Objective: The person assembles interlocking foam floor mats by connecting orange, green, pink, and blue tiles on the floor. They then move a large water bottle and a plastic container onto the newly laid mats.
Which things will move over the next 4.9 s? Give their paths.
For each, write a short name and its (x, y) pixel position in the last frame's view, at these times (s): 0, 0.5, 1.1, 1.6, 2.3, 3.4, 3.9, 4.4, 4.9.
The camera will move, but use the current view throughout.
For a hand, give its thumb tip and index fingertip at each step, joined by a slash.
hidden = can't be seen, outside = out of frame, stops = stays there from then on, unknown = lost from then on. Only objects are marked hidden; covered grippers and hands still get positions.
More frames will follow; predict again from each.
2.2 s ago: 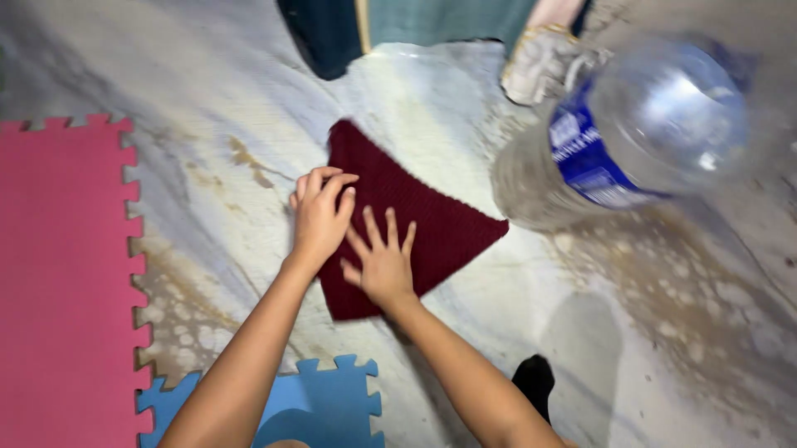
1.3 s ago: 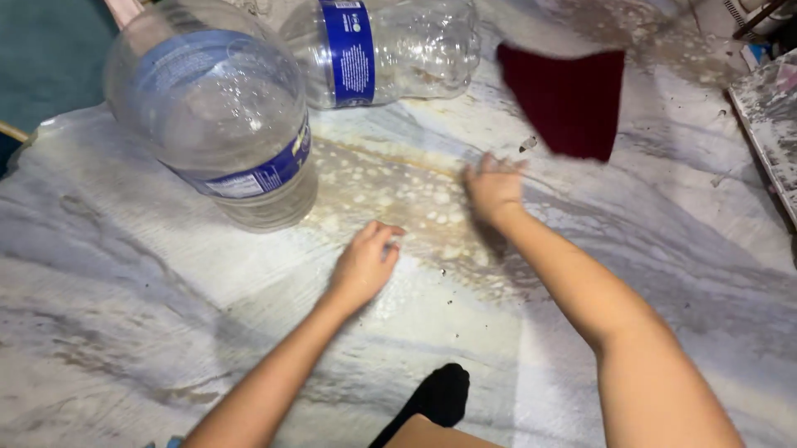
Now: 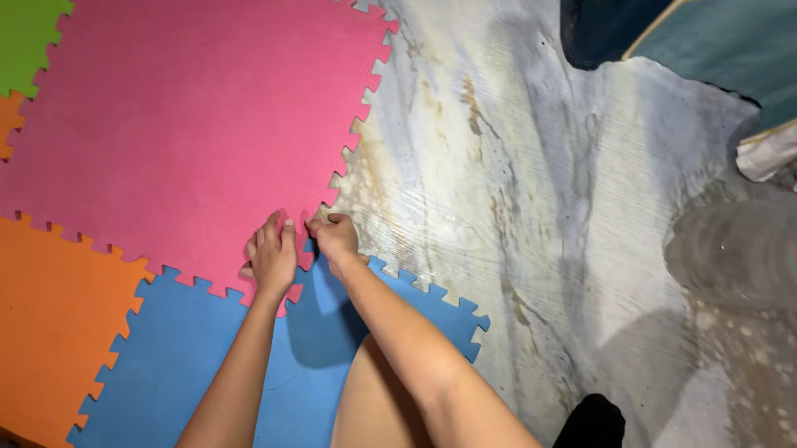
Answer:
pink foam mat tile: (193, 131) (202, 131) (356, 117) (379, 137) (417, 138) (417, 132) (420, 128) (419, 135) (420, 142)
left hand: (293, 225)/(278, 212) (294, 237)/(276, 213) (283, 217)/(248, 210) (292, 229)/(275, 219) (300, 214)/(282, 192) (282, 226)/(278, 212) (297, 222)/(288, 215) (305, 231)/(286, 210) (258, 199)/(243, 199)
right hand: (311, 223)/(326, 218) (302, 219)/(311, 223) (496, 192)/(497, 187) (515, 224)/(518, 222) (515, 249)/(525, 245) (345, 279)/(325, 257) (349, 269)/(328, 250) (345, 293)/(348, 257) (354, 291)/(353, 266)

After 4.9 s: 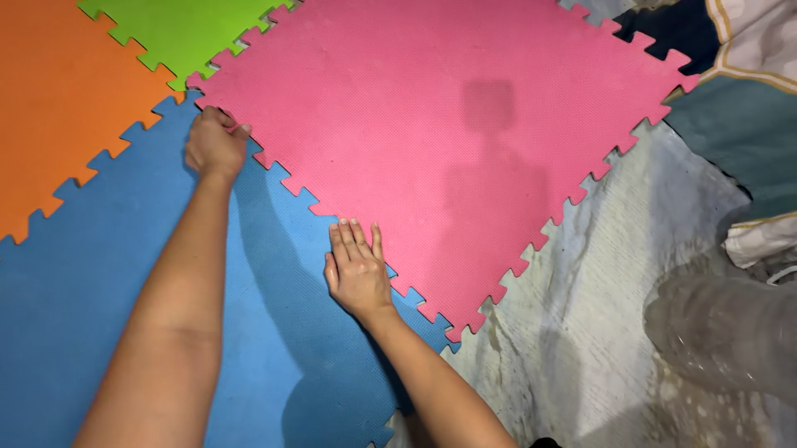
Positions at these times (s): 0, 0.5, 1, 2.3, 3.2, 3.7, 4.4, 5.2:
pink foam mat tile: (446, 115) (450, 112) (442, 114) (447, 99) (441, 78) (438, 65) (445, 84) (447, 94)
left hand: (246, 129)/(228, 124) (240, 135)/(216, 122) (238, 116)/(204, 93) (244, 21)/(233, 3) (291, 8)/outside outside (277, 12)/(276, 2) outside
right hand: (332, 255)/(337, 227) (292, 201)/(293, 167) (245, 179)/(251, 140) (278, 129)/(263, 126) outside outside outside outside

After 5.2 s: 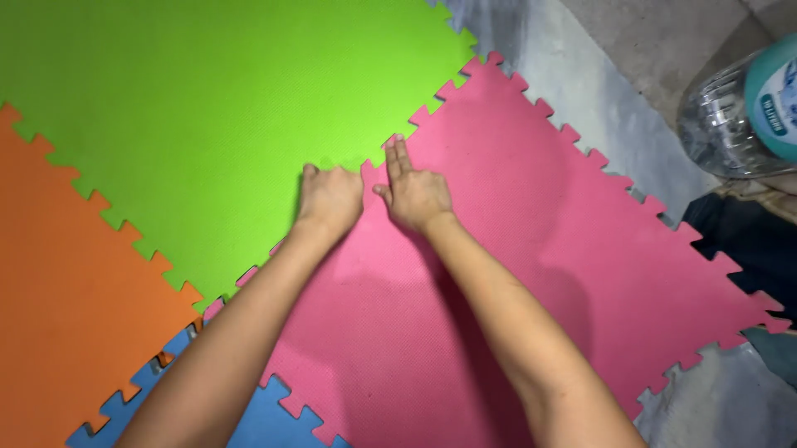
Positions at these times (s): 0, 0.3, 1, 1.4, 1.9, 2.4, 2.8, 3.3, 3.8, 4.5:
pink foam mat tile: (498, 299) (491, 275) stops
left hand: (348, 191)/(346, 193) (414, 130)/(428, 95) (421, 130)/(430, 102) (438, 111)/(446, 81) (435, 118)/(443, 85) (429, 102)/(434, 73) (355, 187)/(352, 152) (207, 273)/(216, 246) (215, 328)/(192, 297) (219, 321)/(196, 288)
right hand: (376, 185)/(394, 138) (387, 177)/(395, 142) (449, 102)/(460, 73) (446, 100)/(462, 60) (442, 97)/(473, 57) (392, 196)/(418, 162) (382, 203)/(407, 167) (263, 326)/(268, 288) (232, 355)/(258, 303) (233, 328)/(234, 295)

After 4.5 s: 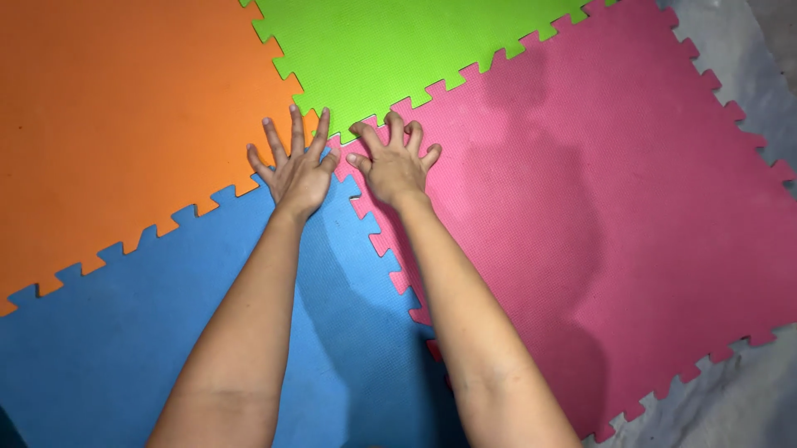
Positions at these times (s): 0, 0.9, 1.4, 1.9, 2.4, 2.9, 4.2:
left hand: (333, 149)/(321, 113) (332, 147)/(313, 112) (329, 201)/(311, 159) (375, 230)/(368, 187) (383, 250)/(375, 210) (446, 341)/(419, 290) outside
right hand: (346, 157)/(353, 131) (339, 246)/(352, 206) (339, 260)/(345, 215) (461, 385)/(473, 351) (458, 390)/(473, 356) (426, 422)/(472, 389) outside

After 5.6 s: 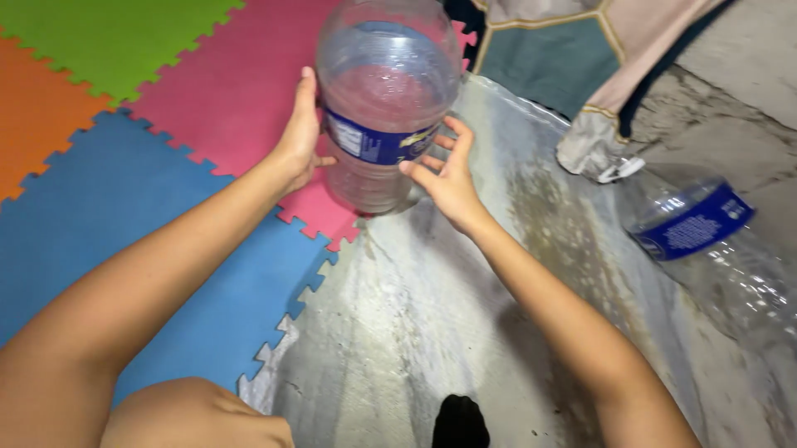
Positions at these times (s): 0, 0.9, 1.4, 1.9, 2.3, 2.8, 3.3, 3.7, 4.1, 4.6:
open-top clear plastic container with blue label: (381, 112) (340, 179) stops
large clear water bottle with white handle: (710, 239) (710, 239) (737, 251) (653, 292) (720, 59) hidden hidden outside outside outside
left hand: (305, 71)/(316, 79) (459, 246)/(464, 252) (608, 204)/(593, 210) (599, 192)/(574, 192) outside unknown
right hand: (405, 168)/(450, 119) (480, 228)/(489, 230) (653, 225)/(711, 195) (610, 267)/(665, 206) (716, 90)/outside unknown

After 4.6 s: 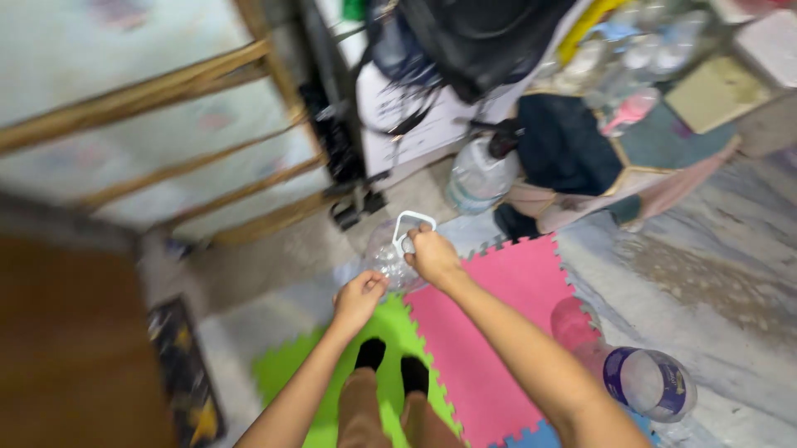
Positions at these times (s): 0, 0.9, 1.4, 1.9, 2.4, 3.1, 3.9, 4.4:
open-top clear plastic container with blue label: (641, 381) (641, 381) (641, 381) (641, 381) (638, 366) (656, 376) (663, 390) (660, 390)
large clear water bottle with white handle: (396, 255) (417, 187) stops
left hand: (386, 281)/(385, 283) (417, 214)/(420, 214) (503, 283)/(484, 281) (631, 415)/(638, 401) (640, 385)/(639, 381) (657, 395)/(661, 393) (671, 421)/(674, 403) (646, 393)/(646, 358)
right hand: (408, 255)/(411, 235) (438, 187)/(442, 167) (557, 295)/(567, 300) outside/(644, 439) outside/(648, 445) outside/(658, 439) outside outside/(718, 424)

